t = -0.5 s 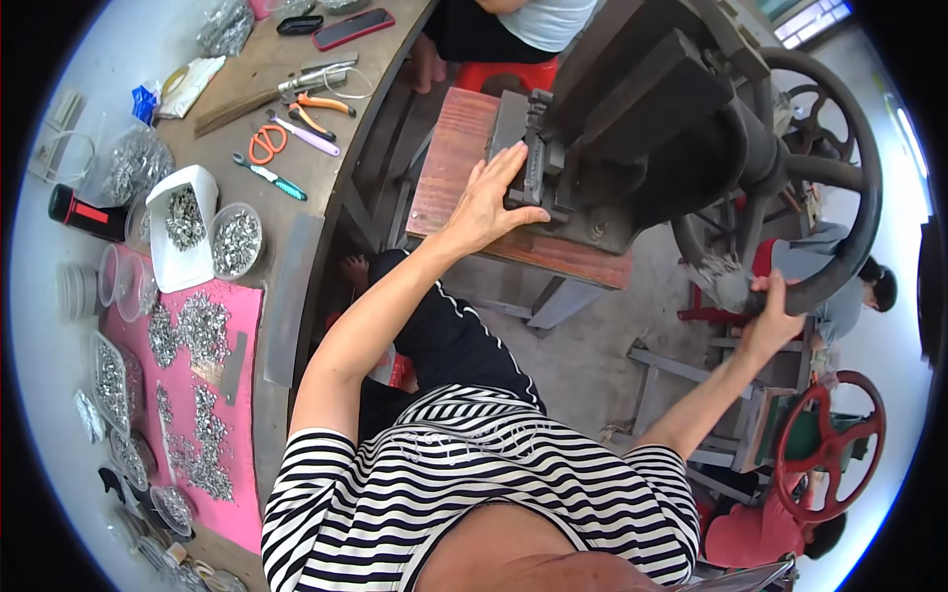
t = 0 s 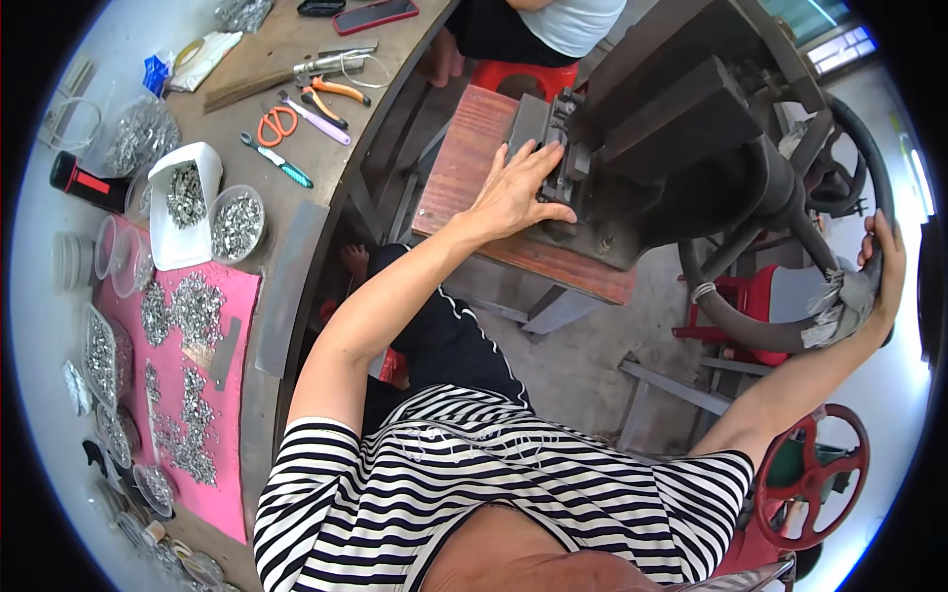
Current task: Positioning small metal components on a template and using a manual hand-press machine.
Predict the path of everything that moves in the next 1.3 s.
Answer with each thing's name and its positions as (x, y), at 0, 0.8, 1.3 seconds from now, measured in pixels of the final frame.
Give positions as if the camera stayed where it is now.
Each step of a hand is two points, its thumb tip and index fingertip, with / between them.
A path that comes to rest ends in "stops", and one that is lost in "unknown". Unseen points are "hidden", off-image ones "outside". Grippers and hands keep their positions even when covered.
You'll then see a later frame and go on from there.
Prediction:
left hand: (569, 221)/(556, 147) (564, 217)/(549, 144) (515, 118)/(529, 88)
right hand: (878, 214)/(871, 222) (866, 239)/(865, 246) (880, 217)/(907, 215)

